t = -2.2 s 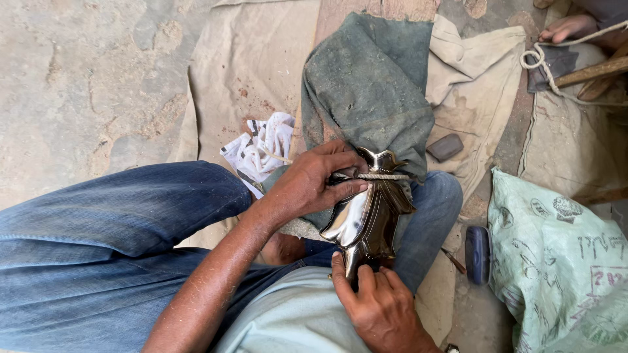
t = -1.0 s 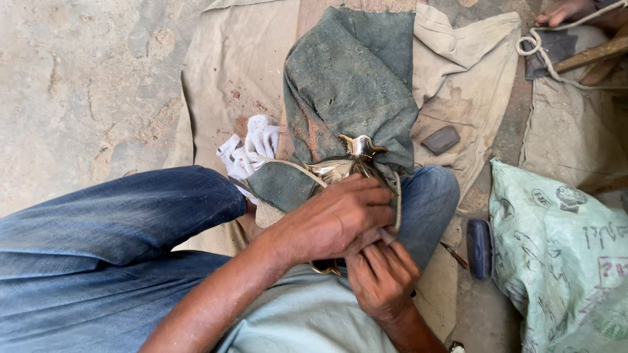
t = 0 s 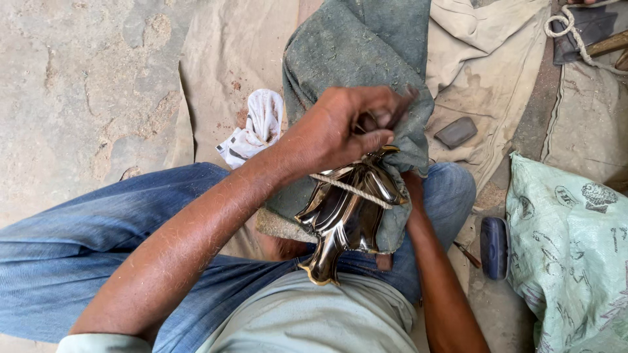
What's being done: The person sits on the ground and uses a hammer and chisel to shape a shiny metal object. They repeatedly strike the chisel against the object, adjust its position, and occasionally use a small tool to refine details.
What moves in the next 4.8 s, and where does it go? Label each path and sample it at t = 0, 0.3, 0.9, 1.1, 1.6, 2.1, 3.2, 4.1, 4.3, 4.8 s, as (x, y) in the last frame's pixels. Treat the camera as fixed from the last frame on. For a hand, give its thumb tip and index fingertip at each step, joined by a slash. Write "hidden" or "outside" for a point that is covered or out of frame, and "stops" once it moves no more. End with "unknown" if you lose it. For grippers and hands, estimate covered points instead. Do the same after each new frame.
small metal chisel: (400, 108) (421, 130) (429, 142) (424, 134) (402, 119) (407, 119) (423, 128) (414, 124) (403, 110) (382, 101)
wooden mallet stick: (385, 259) (442, 224) (548, 198) (550, 159) (501, 129) (566, 128) (537, 198) (542, 167) (554, 181) (549, 62)
left hand: (396, 137)/(395, 123) (406, 146)/(441, 114) (413, 152)/(452, 132) (404, 146)/(437, 121) (391, 140)/(403, 102) (395, 137)/(415, 100) (406, 146)/(445, 110) (397, 141)/(427, 105) (396, 131)/(418, 89) (378, 126)/(381, 85)
right hand: (380, 165)/(383, 148) (422, 225)/(425, 212) (483, 207)/(502, 200) (497, 189)/(512, 175) (539, 162)/(537, 141) (540, 186)/(542, 158) (466, 224)/(489, 213) (485, 188)/(507, 156) (527, 180)/(552, 148) (550, 133)/(558, 126)

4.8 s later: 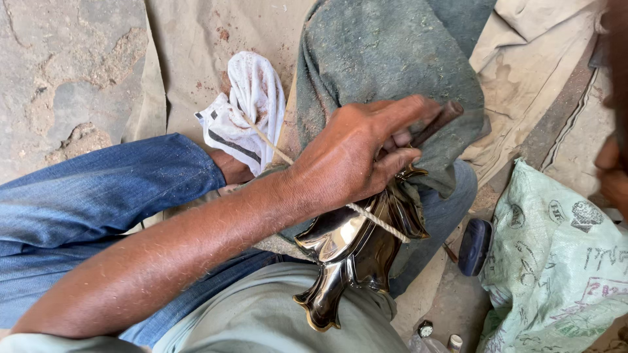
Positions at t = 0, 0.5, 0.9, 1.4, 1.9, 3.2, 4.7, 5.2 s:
small metal chisel: (433, 127) (401, 127) (428, 125) (448, 167) (446, 145) (403, 121) (424, 165) (411, 133)
wooden mallet stick: (618, 88) (620, 167) (622, 234) (603, 246) (574, 289) (563, 89) (605, 211) outside
left hand: (418, 156)/(438, 109) (405, 157)/(399, 122) (415, 155)/(434, 107) (421, 185)/(473, 157) (426, 169)/(462, 136) (400, 152)/(404, 99) (400, 179)/(440, 154) (398, 157)/(421, 112)
right hand: (585, 168)/(596, 162) (561, 193)/(576, 182) (557, 205)/(575, 192) (517, 270)/(538, 264) (506, 277)/(529, 271) (599, 171)/(608, 135) (545, 280)/(568, 258) (584, 256)/(611, 260)

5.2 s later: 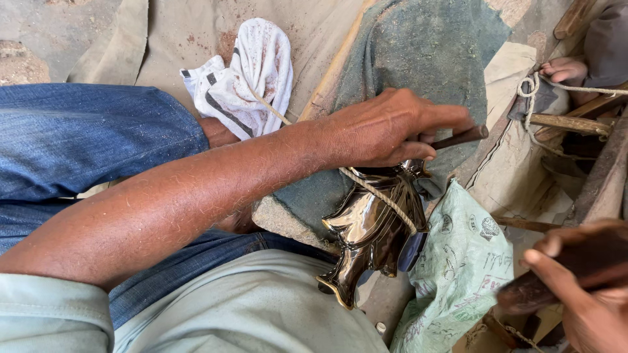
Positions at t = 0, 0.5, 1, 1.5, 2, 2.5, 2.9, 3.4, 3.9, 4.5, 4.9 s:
small metal chisel: (454, 140) (446, 153) (437, 134) (426, 126) (414, 119) (423, 104) (436, 130) (430, 133) (425, 137) (433, 136) (435, 145)
wooden mallet stick: (579, 267) (586, 205) (588, 242) (612, 85) (587, 55) (602, 111) (613, 155) (590, 180) (546, 194) (539, 181) (575, 188)
left hand: (435, 160)/(469, 124) (432, 164)/(472, 139) (425, 155)/(447, 122) (423, 148)/(434, 109) (415, 144)/(403, 119) (428, 128)/(434, 92) (428, 155)/(451, 120) (425, 156)/(453, 119) (417, 155)/(422, 129) (429, 156)/(445, 126) (429, 164)/(453, 137)
right hand: (528, 255)/(548, 259) (576, 251)/(589, 228) (574, 215)/(588, 230) (578, 184)/(590, 195) (575, 149)/(586, 156) (587, 156)/(590, 164) (597, 229)/(569, 232) (617, 240)/(575, 238) (620, 239)/(578, 232) (610, 255)/(583, 233) (594, 235)/(584, 232)

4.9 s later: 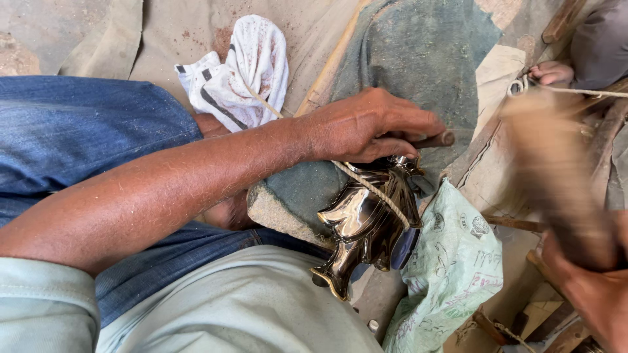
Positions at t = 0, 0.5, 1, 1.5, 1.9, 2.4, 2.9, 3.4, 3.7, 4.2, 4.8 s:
small metal chisel: (429, 142) (450, 105) (464, 186) (467, 195) (462, 204) (464, 192) (467, 174) (466, 159) (468, 144) (450, 118) (435, 117)
wooden mallet stick: (561, 186) (557, 245) (491, 246) (457, 256) (439, 259) (491, 296) (497, 276) (528, 238) (527, 237) (545, 224) (516, 85)
left hand: (422, 160)/(446, 134) (440, 132)/(451, 97) (445, 186)/(481, 180) (447, 190)/(483, 199) (463, 194)/(454, 201) (443, 184)/(473, 195) (453, 173)/(491, 173) (442, 167)/(481, 151) (442, 158)/(485, 126) (437, 146)/(456, 103) (430, 145)/(438, 109)
right hand: (579, 231)/(570, 228) (493, 240)/(506, 242) (429, 263)/(453, 240) (415, 261)/(436, 258) (415, 251)/(423, 255) (432, 256)/(451, 261) (457, 250)/(472, 253) (483, 238)/(501, 235) (484, 222)/(501, 210) (500, 187)/(516, 172) (507, 148)/(524, 129)

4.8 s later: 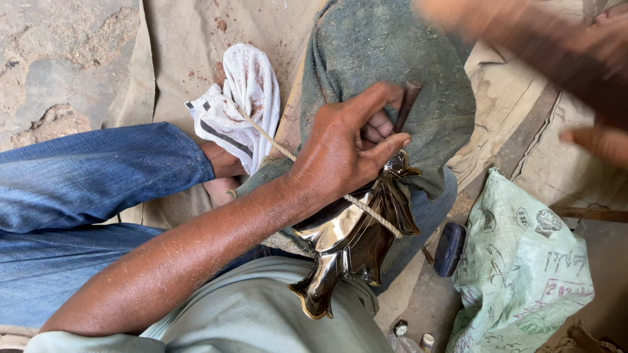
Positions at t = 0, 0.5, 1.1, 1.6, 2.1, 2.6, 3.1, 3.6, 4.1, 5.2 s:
small metal chisel: (403, 111) (447, 106) (468, 181) (463, 184) (455, 187) (445, 188) (442, 177) (445, 123) (426, 124) (428, 118)
wooden mallet stick: (540, 49) (580, 222) (537, 268) (538, 263) (517, 260) (494, 247) (548, 291) (552, 242) (585, 250) outside
left hand: (405, 141)/(404, 102) (431, 133)/(462, 96) (445, 185)/(500, 172) (434, 182)/(492, 177) (423, 185)/(479, 184) (421, 180)/(464, 191) (418, 176)/(476, 172) (444, 133)/(489, 121) (411, 148)/(437, 106) (411, 146)/(430, 102)
right hand: (540, 127)/(561, 101) (549, 187)/(576, 164) (455, 267)/(478, 261) (462, 266)/(482, 261) (456, 266)/(472, 268) (459, 265)/(477, 273) (478, 258)/(508, 259) (461, 254)/(480, 249) (527, 240)/(554, 217) (547, 191)/(552, 126)

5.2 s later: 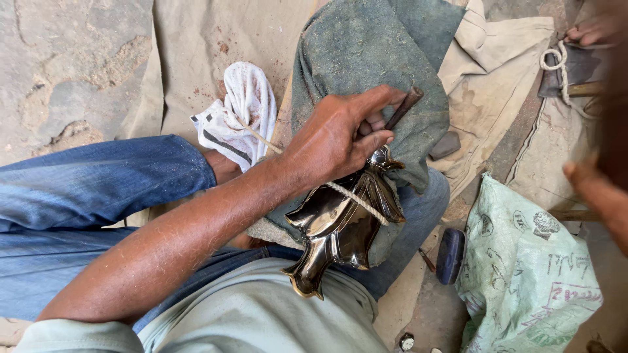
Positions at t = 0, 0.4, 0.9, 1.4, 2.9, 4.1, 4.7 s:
shiny brass ornament: (343, 213) (343, 213) (347, 209) (362, 258) (387, 166) (355, 176) (355, 176)
small metal chisel: (401, 111) (326, 110) (322, 171) (366, 133) (362, 270) (290, 140) (338, 128)
wooden mallet stick: (610, 108) (442, 228) hidden hidden hidden hidden (368, 264)
thin beige rope: (355, 199) (355, 199) (359, 192) (352, 200) (387, 244) (339, 176) (363, 198)
left hand: (389, 137)/(402, 97) (335, 134)/(329, 95) (331, 184)/(338, 159) (365, 143)/(369, 129) (363, 262)/(389, 246) (309, 167)/(302, 130) (343, 149)/(351, 131)
right hand: (515, 173)/(513, 113) (417, 248)/(436, 231) (334, 283)/(321, 271) (361, 310)/(374, 308) (387, 265)/(389, 249) (434, 185)/(448, 173) (397, 173)/(392, 164)

